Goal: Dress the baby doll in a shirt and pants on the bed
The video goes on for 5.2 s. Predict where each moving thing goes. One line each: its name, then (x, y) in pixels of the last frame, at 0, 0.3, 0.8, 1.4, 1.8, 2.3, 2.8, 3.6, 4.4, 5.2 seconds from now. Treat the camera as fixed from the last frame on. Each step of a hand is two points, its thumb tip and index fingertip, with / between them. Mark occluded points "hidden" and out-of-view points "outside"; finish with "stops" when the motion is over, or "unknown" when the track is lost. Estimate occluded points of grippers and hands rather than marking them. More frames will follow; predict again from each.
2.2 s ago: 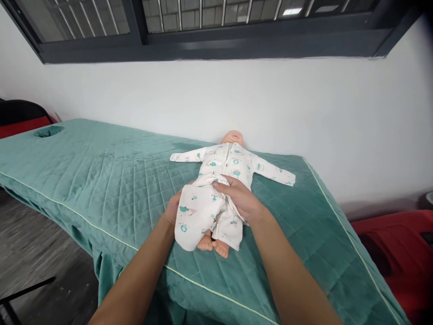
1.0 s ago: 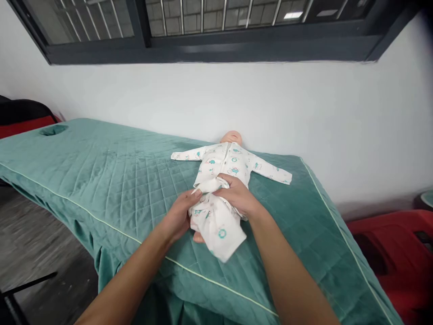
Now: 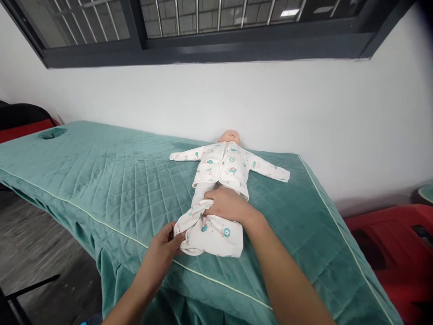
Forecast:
white patterned baby pants: (210, 232) (212, 230) (208, 220) (212, 207) (212, 205) (211, 206) stops
left hand: (191, 231)/(188, 233) (193, 220)/(195, 218) (194, 191)/(194, 184) (200, 175)/(202, 171) (199, 175)/(201, 170) (200, 177)/(200, 173) (191, 170)/(193, 172) (174, 163)/(175, 168) (193, 175)/(195, 175) (192, 178)/(193, 180)
right hand: (203, 212)/(208, 210) (204, 205)/(206, 208) (206, 196)/(202, 192) (214, 184)/(213, 185) (216, 179)/(220, 184) (210, 181)/(211, 181) (233, 169)/(237, 170) (257, 168)/(256, 172) (252, 200)/(252, 202) (243, 203)/(238, 202)

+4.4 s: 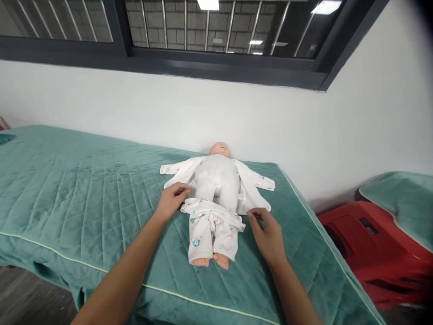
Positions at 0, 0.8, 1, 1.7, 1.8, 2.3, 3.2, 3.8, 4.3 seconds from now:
white patterned baby pants: (213, 227) (212, 226) (210, 226) (209, 227) (209, 227) (217, 219) (215, 217) (216, 217) (217, 220)
left hand: (189, 191)/(190, 190) (191, 195)/(190, 196) (191, 195)/(191, 196) (195, 201)/(196, 197) (195, 202)/(196, 198) (196, 191)/(194, 188) (199, 182)/(198, 184) (198, 189)/(201, 190) unknown
right hand: (251, 214)/(250, 215) (242, 217)/(237, 216) (239, 220)/(236, 218) (232, 222)/(236, 227) (234, 220)/(237, 226) (244, 187)/(247, 198) (238, 184)/(239, 192) (233, 196)/(232, 198) (233, 195)/(233, 199)

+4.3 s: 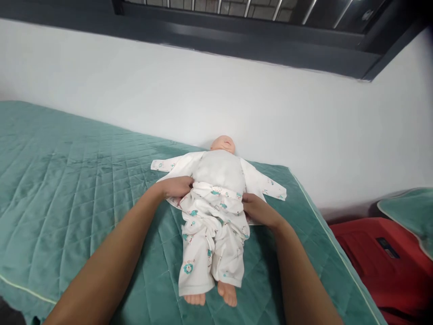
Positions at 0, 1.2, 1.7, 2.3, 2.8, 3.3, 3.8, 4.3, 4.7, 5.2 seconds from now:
white patterned baby pants: (214, 235) (215, 233) (215, 231) (213, 231) (212, 234) (214, 225) stops
right hand: (236, 206)/(237, 210) (242, 201)/(240, 199) (233, 199)/(234, 185) (245, 193)/(245, 192) (234, 198)/(241, 199) (239, 168)/(242, 174) (242, 184)/(243, 187) (242, 194)/(244, 191) (239, 195)/(238, 195) (237, 191)/(235, 191)

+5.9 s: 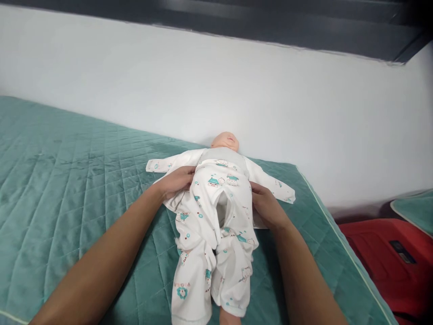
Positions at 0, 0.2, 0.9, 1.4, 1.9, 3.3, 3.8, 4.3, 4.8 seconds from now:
white patterned baby pants: (215, 235) (215, 235) (212, 234) (212, 235) (211, 237) (214, 227) stops
left hand: (206, 180)/(211, 175) (201, 172)/(205, 173) (206, 166)/(209, 173) (205, 161)/(207, 160) (213, 172)/(209, 168) (210, 158)/(208, 158) (203, 163)/(210, 162) (195, 185)/(205, 177) (199, 181)/(207, 173)
right hand: (240, 192)/(234, 185) (240, 191)/(236, 180) (239, 195)/(235, 185) (249, 180)/(251, 175) (242, 175)/(244, 164) (241, 167)/(242, 166) (246, 181)/(246, 183) (245, 189)/(244, 193) (242, 187)/(245, 191)

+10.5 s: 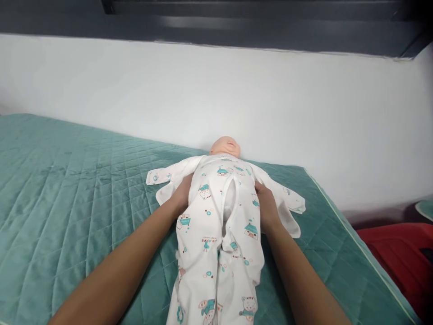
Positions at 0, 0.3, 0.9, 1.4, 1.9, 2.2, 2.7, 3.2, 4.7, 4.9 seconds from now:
white patterned baby pants: (219, 237) (218, 237) (218, 237) (218, 238) (219, 231) (219, 231) (218, 229) (218, 229) (215, 244) (215, 247)
right hand: (245, 189)/(239, 185) (248, 186)/(242, 182) (251, 171)/(249, 169) (244, 175)/(245, 181) (244, 164)/(247, 176) (242, 163)/(244, 172) (238, 164)/(239, 175) (242, 159)/(246, 173) (236, 273)/(232, 248) outside/(205, 301)

